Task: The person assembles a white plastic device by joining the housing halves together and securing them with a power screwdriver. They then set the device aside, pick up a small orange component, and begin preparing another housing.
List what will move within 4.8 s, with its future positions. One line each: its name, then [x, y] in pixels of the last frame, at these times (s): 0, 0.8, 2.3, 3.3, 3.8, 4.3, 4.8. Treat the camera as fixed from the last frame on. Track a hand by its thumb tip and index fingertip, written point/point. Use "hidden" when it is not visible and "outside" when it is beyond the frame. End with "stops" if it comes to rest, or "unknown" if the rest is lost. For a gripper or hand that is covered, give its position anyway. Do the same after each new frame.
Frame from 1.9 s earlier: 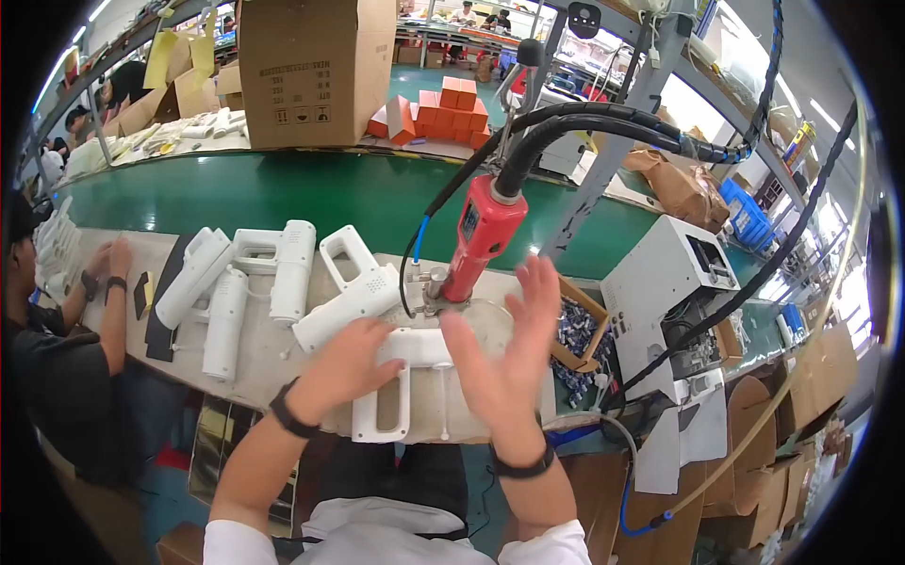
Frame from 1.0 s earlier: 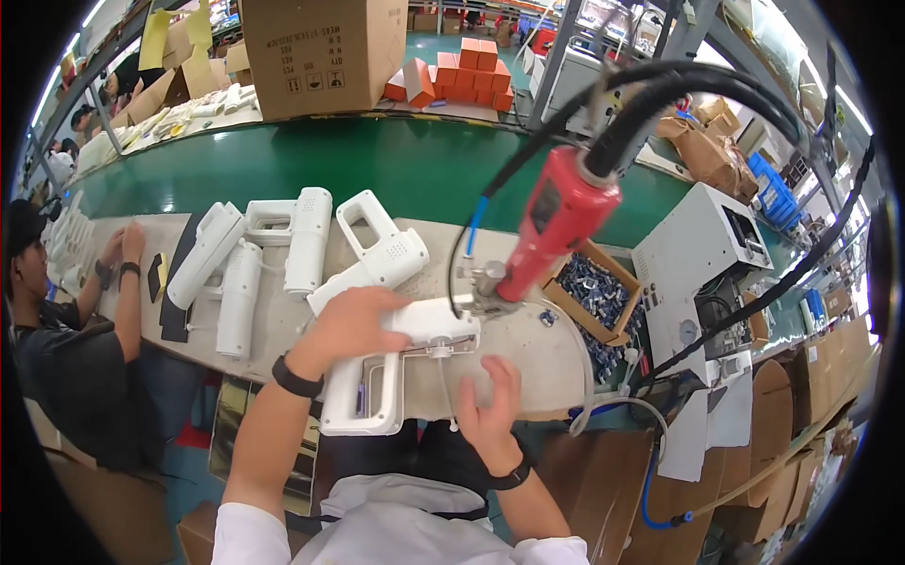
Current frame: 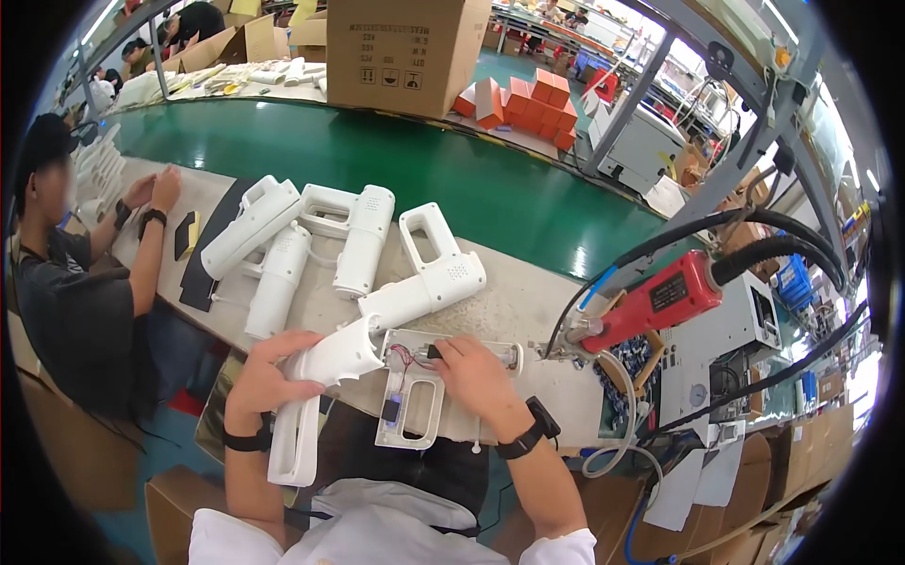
white vented housing half: [324, 370] [335, 362] [366, 319] [360, 323] [372, 262] [362, 274] [362, 274]
white housing half with electronics: [424, 367] [439, 367] [432, 370] [444, 364] stops
left hand: [321, 394]/[321, 344] [328, 386]/[324, 336] [419, 351]/[426, 300] [398, 338]/[415, 295] [410, 278]/[430, 243] [488, 370]/[486, 363] [491, 369]/[483, 368]
right hand: [438, 368]/[439, 349] [488, 402]/[499, 385] [445, 360]/[451, 340] [520, 385]/[535, 371] [508, 375]/[519, 361] [514, 378]/[522, 368] [524, 374]/[530, 362]

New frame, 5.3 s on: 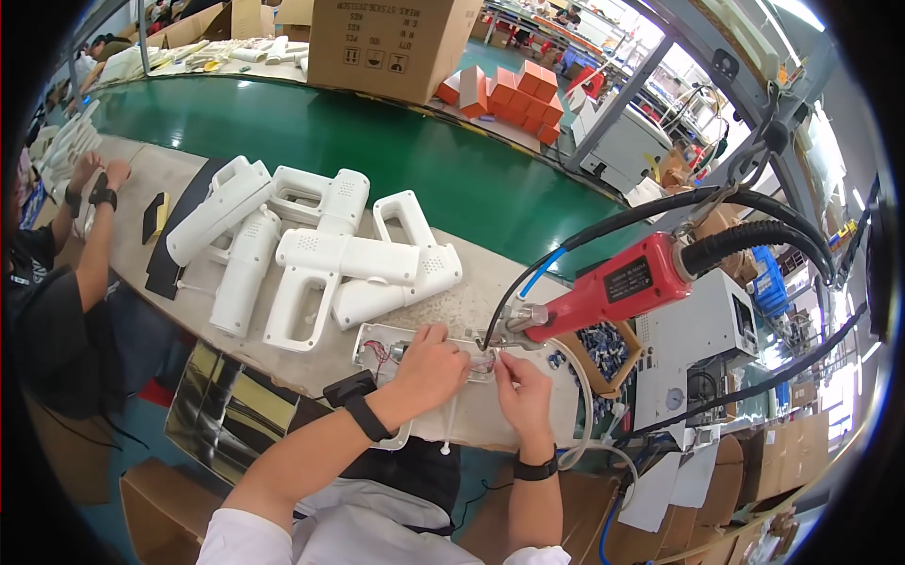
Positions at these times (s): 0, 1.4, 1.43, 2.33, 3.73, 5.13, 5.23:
red power screwdriver: [611, 290] [611, 290] [611, 290] [600, 246] [712, 380] [716, 368] [715, 362]
white vented housing half: [331, 263] [331, 263] [331, 263] [350, 268] [436, 356] [416, 353] [414, 352]
white housing half with electronics: [410, 362] [408, 362] [409, 361] [426, 383] hidden hidden hidden
left hand: [465, 369]/[456, 366] [465, 368]/[456, 364] [466, 368]/[456, 364] [360, 282]/[380, 237] [431, 367]/[453, 330] [477, 390]/[481, 373] [471, 384]/[475, 373]
right hand: [500, 365]/[502, 355] [499, 359]/[498, 357] [499, 359]/[498, 359] [535, 270]/[596, 236] [637, 362]/[655, 343] [628, 323]/[629, 320] [623, 318]/[624, 315]

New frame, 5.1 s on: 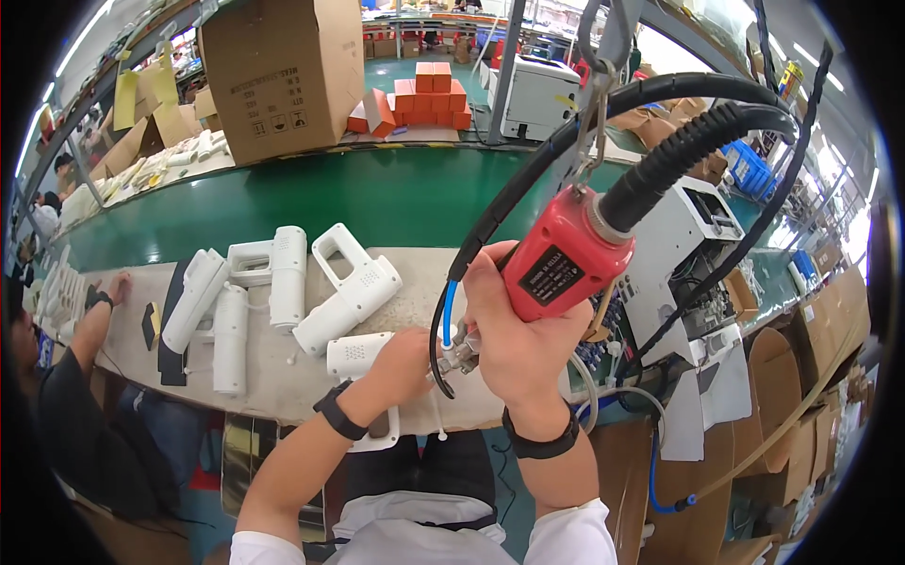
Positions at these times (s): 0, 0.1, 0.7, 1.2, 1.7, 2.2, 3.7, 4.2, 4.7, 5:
red power screwdriver: [554, 266] [548, 259] [548, 262] [540, 244] [502, 255] [562, 274] [449, 241] [523, 253] [542, 252] [559, 243]
white vented housing half: [373, 359] [371, 358] [365, 360] [382, 360] [381, 360] [385, 358] [409, 365] [419, 346] stops
left hand: [446, 376]/[443, 359] [439, 372]/[436, 361] [426, 369]/[441, 355] [441, 365]/[423, 326] [445, 368]/[414, 345] [441, 365]/[418, 341] [425, 392]/[398, 344] [425, 368]/[403, 328] [406, 375]/[368, 322] [410, 381]/[362, 324]
right hand: [474, 260]/[482, 256] [464, 257]/[472, 254] [444, 255]/[455, 248] [472, 237]/[477, 235] [446, 244]/[453, 247] [480, 263]/[490, 257] [388, 248]/[389, 252] [430, 258]/[431, 254] [426, 253]/[435, 249] [436, 242]/[449, 237]

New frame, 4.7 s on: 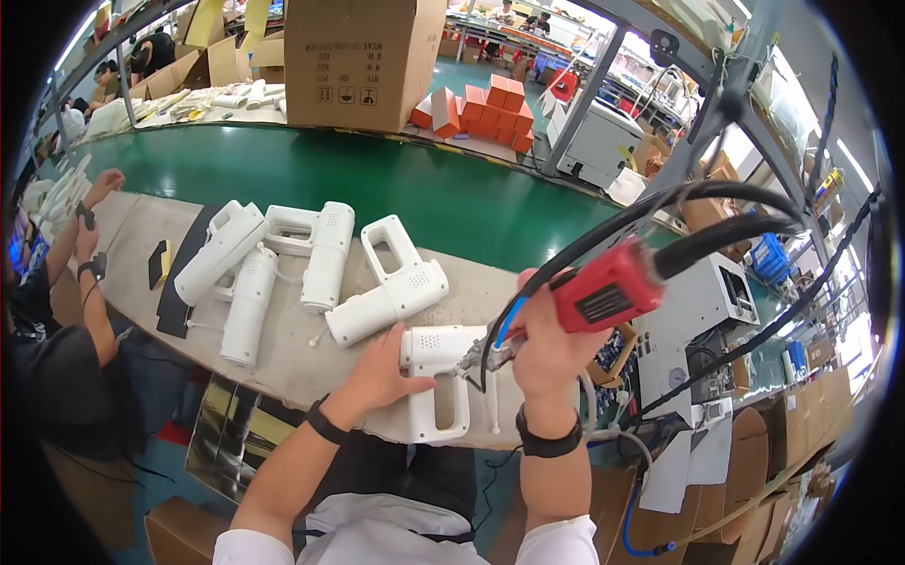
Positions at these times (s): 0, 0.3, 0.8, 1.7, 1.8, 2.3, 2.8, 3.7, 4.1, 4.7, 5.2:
red power screwdriver: [597, 297] [609, 290] [661, 331] [692, 353] [695, 356] [696, 354] [711, 370] [640, 337] [580, 299] [568, 299] [575, 305]
white vented housing half: [445, 357] [445, 355] [444, 349] [440, 318] [444, 320] [469, 337] [467, 337] [462, 335] stops
left hand: [431, 383]/[403, 322] [434, 389]/[396, 322] [424, 388]/[389, 324] [414, 363]/[376, 304] [420, 362]/[384, 305] [455, 364]/[440, 315] [479, 378]/[471, 340] [453, 392]/[443, 340] [458, 398]/[447, 347] stops
right hand: [528, 280]/[534, 278] [547, 274]/[555, 271] [595, 314]/[603, 307] [631, 351]/[620, 339] [630, 350]/[623, 341] [638, 344]/[635, 333] [652, 374]/[653, 363] [674, 355]/[625, 307] [581, 318]/[553, 273] [534, 285]/[539, 282] [541, 298]/[533, 296]

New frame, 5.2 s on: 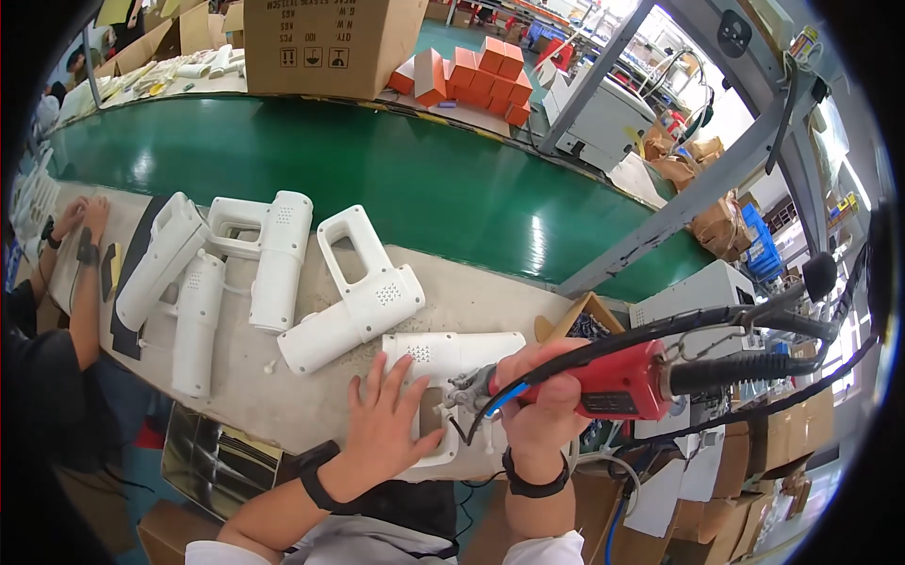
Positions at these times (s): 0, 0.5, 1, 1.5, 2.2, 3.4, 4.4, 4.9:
red power screwdriver: [601, 383] [641, 411] [604, 410] [591, 425] [636, 461] [692, 337] [625, 330] [625, 330]
white vented housing half: [441, 360] [441, 362] [446, 363] [446, 365] [444, 363] [364, 376] [349, 396] [350, 398]
white housing half with electronics: hidden hidden hidden hidden hidden [373, 399] [359, 417] [363, 415]
left hand: [436, 433]/[423, 382] [437, 437]/[422, 386] [435, 438]/[423, 392] [435, 438]/[421, 391] [437, 433]/[434, 404] [310, 453]/[293, 403] [300, 447]/[309, 439] [316, 459]/[324, 451]
right hand: [559, 382]/[542, 352] [686, 443]/[619, 375] [653, 452]/[585, 383] [610, 475]/[554, 405] [684, 514]/[601, 431] [738, 366]/[697, 301] [342, 488]/[373, 450] [346, 483]/[381, 442]

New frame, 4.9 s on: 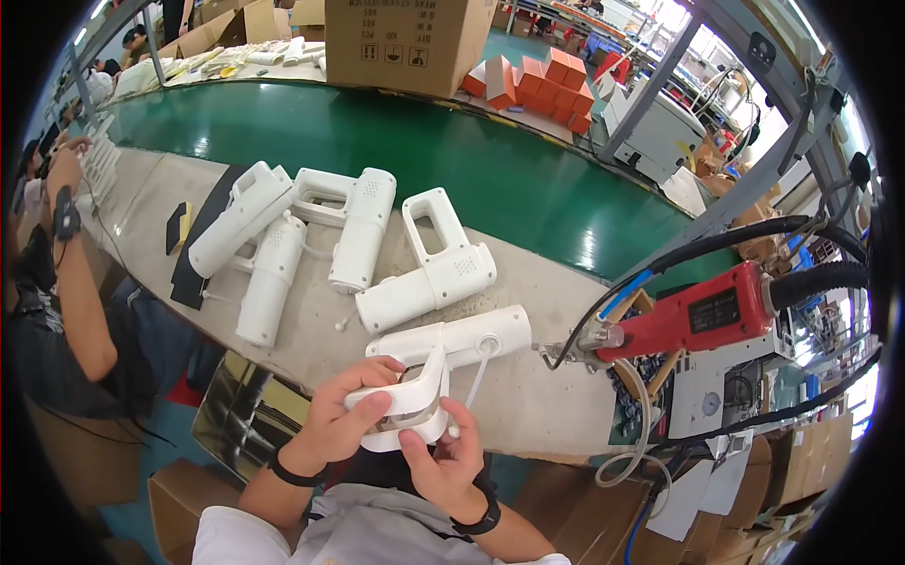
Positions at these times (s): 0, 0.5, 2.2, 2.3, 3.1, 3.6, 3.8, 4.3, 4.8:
red power screwdriver: [689, 316] [689, 316] [689, 316] [689, 316] [685, 333] [663, 356] [665, 369] [678, 461] [616, 447]
white vented housing half: [424, 349] [430, 356] [467, 339] stops
left hand: [386, 400]/[392, 396] [398, 407]/[402, 392] [441, 420]/[447, 412] [441, 417]/[448, 410] [481, 404]/[473, 379] [458, 402]/[474, 378] [459, 400]/[475, 383] [469, 385]/[471, 376] [468, 383]/[473, 376]
right hand: [402, 435]/[445, 395] [412, 432]/[446, 396] [451, 419]/[455, 420] [452, 415]/[455, 418] [624, 300]/[637, 291] [595, 336]/[604, 325] [596, 345]/[607, 335] [619, 442]/[625, 418] [538, 425]/[555, 413]

